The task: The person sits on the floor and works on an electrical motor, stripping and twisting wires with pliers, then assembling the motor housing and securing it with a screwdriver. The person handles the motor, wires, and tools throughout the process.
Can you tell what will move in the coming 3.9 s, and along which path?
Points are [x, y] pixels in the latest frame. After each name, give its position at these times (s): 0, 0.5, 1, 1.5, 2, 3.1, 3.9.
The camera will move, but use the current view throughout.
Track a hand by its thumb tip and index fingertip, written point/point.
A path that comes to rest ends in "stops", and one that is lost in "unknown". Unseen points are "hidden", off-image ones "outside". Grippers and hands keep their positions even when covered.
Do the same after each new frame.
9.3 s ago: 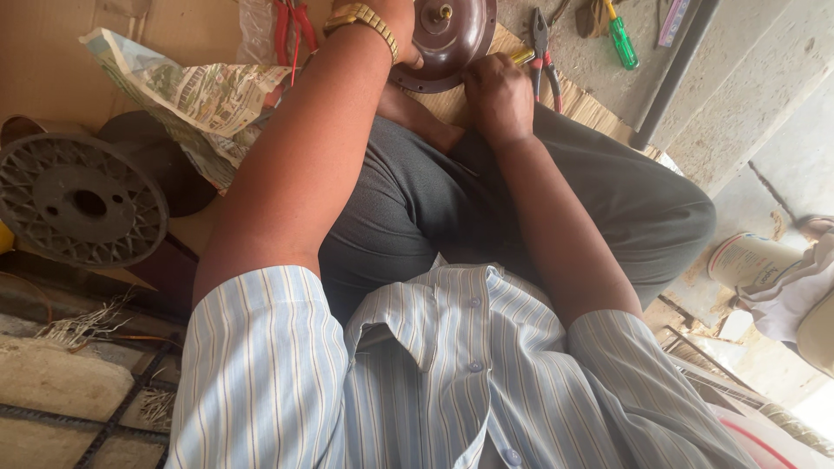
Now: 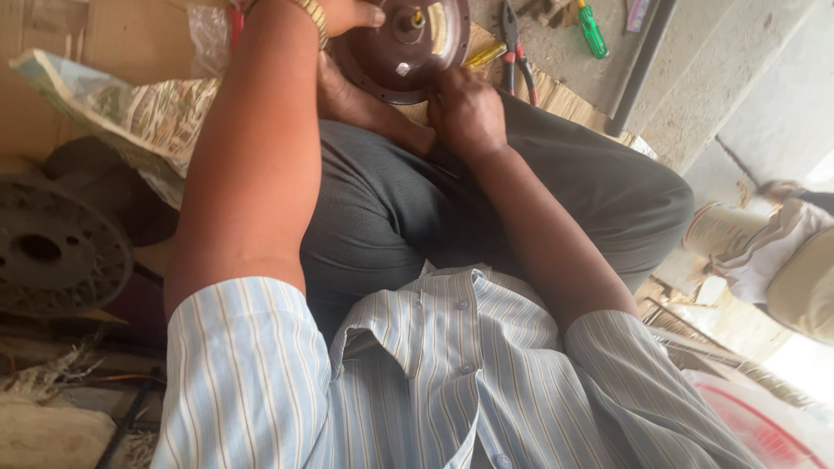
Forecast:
green-handled screwdriver: [590, 29] [592, 41] [594, 57] [597, 78] [542, 66] [531, 78] [539, 137]
right hand: [423, 86]/[438, 77] [559, 26]/[560, 21] [687, 22]/[680, 17] [644, 85]/[709, 68] [563, 65]/[637, 36] [543, 102]/[624, 72] [522, 152]/[568, 149]

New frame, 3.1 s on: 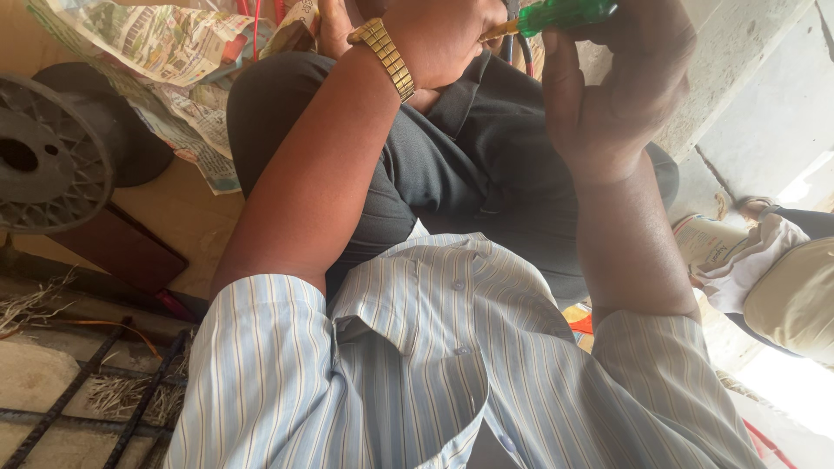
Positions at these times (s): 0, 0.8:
green-handled screwdriver: [537, 17] [546, 52]
left hand: [488, 41]/[488, 33] outside
right hand: [551, 27]/outside [527, 78]/[573, 71]

